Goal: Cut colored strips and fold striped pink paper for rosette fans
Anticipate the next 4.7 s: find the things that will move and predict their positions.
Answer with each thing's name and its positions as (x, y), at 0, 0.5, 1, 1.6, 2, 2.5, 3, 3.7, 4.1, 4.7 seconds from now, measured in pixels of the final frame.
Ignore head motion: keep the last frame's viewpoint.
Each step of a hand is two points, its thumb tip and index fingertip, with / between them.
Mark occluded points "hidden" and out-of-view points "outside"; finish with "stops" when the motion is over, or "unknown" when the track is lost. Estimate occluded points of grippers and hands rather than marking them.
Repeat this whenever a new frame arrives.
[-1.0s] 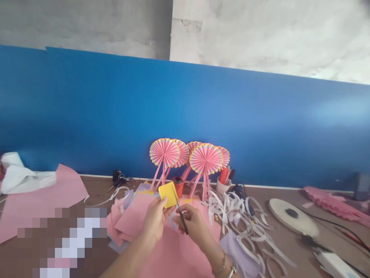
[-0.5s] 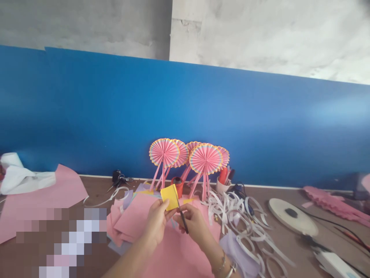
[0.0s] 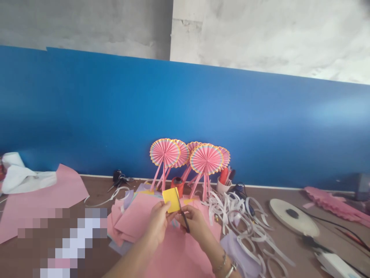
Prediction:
yellow paper piece: (171, 199) (161, 191) (163, 192) (163, 193) (164, 193) (163, 192) (163, 192) (165, 194) (166, 195) (168, 196)
left hand: (172, 203)/(173, 202) (162, 194)/(162, 191) (164, 196)/(165, 193) (164, 195)/(164, 193) (163, 196)/(165, 193) (164, 196)/(165, 191) (163, 196)/(165, 192) (166, 198)/(166, 196) (166, 198)/(166, 197) (169, 200)/(171, 200)
right hand: (173, 215)/(179, 215) (171, 219)/(173, 218) (169, 220)/(173, 219) (169, 221)/(173, 219) (168, 221)/(173, 219) (169, 222)/(173, 219) (169, 222)/(174, 220) (168, 221)/(175, 218) (169, 221)/(175, 219) (170, 218)/(177, 216)

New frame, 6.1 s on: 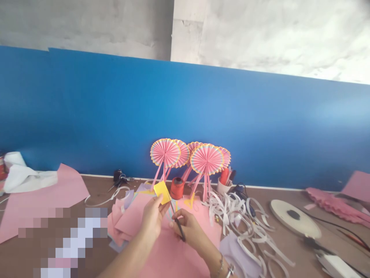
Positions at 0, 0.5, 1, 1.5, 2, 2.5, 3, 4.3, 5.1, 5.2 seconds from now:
yellow paper piece: (162, 192) (163, 193) (163, 193) (162, 193) (163, 194) (165, 195) (168, 198) (170, 199) (161, 193) (162, 193)
left hand: (163, 196)/(164, 194) (163, 196)/(165, 195) (163, 196)/(165, 194) (163, 197)/(164, 194) (164, 197)/(165, 195) (167, 199)/(167, 197) (170, 201)/(170, 203) (173, 201)/(170, 206) (162, 196)/(163, 194) (162, 196)/(163, 195)

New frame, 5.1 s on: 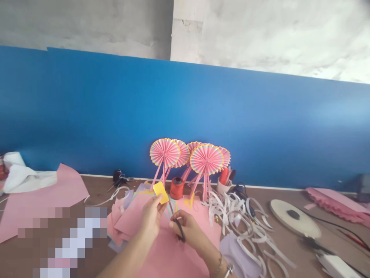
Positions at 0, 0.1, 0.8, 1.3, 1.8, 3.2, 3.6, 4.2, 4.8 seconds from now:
black-handled scissors: (175, 219) (175, 219) (175, 220) (175, 220) (175, 220) (177, 217) (178, 215) (186, 212) (182, 214)
yellow paper piece: (161, 193) (161, 193) (162, 194) (162, 193) (162, 193) (168, 199) (170, 201) (173, 201) (168, 193)
left hand: (162, 196)/(162, 195) (162, 196)/(162, 195) (164, 197)/(164, 196) (164, 197)/(164, 196) (164, 196)/(164, 194) (170, 202)/(170, 203) (174, 203)/(173, 208) (176, 204)/(176, 207) (172, 198)/(169, 202)
right hand: (168, 223)/(172, 221) (167, 223)/(172, 221) (166, 224)/(172, 221) (166, 225)/(173, 221) (166, 225)/(173, 221) (168, 221)/(177, 217) (169, 220)/(180, 215) (177, 211)/(179, 216) (173, 215)/(176, 217)

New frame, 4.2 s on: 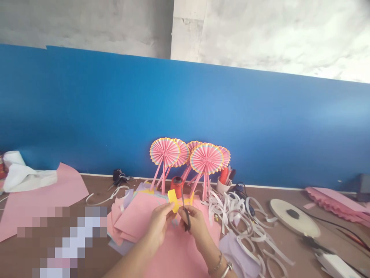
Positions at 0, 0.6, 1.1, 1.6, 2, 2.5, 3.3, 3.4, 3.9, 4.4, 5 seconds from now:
black-handled scissors: (186, 212) (182, 213) (176, 217) (177, 217) (177, 217) (177, 217) (178, 216) (178, 215) (179, 214) (180, 213) (176, 218)
yellow paper piece: (173, 200) (168, 192) (165, 190) (164, 190) (164, 190) (164, 190) (168, 193) (168, 193) (170, 195) (173, 199) (163, 191)
left hand: (176, 203)/(176, 206) (172, 197)/(169, 202) (167, 196)/(166, 197) (166, 196)/(167, 195) (166, 196)/(167, 195) (166, 196)/(167, 194) (169, 199)/(170, 197) (169, 200)/(170, 197) (171, 203)/(171, 202) (176, 205)/(175, 208) (164, 196)/(164, 197)
right hand: (177, 210)/(179, 216) (173, 214)/(176, 216) (167, 222)/(171, 224) (168, 221)/(171, 223) (168, 222)/(171, 223) (167, 222)/(171, 224) (168, 222)/(173, 222) (168, 221)/(173, 223) (169, 220)/(174, 219) (171, 217)/(174, 219) (168, 221)/(171, 224)

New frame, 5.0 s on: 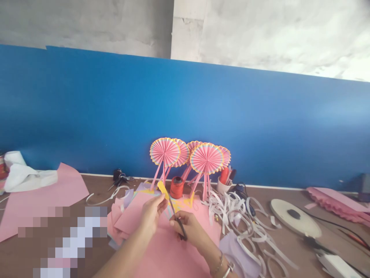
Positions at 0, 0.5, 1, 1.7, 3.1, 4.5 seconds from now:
yellow paper piece: (163, 191) (164, 191) (164, 191) (164, 190) (166, 193) (173, 200)
left hand: (164, 196)/(164, 197) (165, 197)/(165, 197) (165, 196)/(166, 196) (165, 196)/(166, 195) (166, 196)/(168, 196) (174, 201)/(174, 205)

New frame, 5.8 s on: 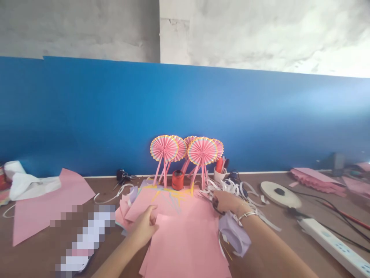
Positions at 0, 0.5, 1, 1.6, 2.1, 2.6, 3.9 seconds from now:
narrow yellow paper strip: hidden (187, 192) (179, 193) (165, 217) (166, 221) stops
left hand: (155, 228)/(158, 209) (155, 236)/(162, 212) (156, 235)/(164, 217) (158, 211)/(158, 217) (158, 217)/(157, 221) (155, 214)/(157, 221) (157, 219)/(158, 225)
right hand: (222, 209)/(216, 203) (196, 194)/(194, 198) (186, 194)/(184, 196) (178, 218)/(175, 219) (178, 221)/(175, 222) stops

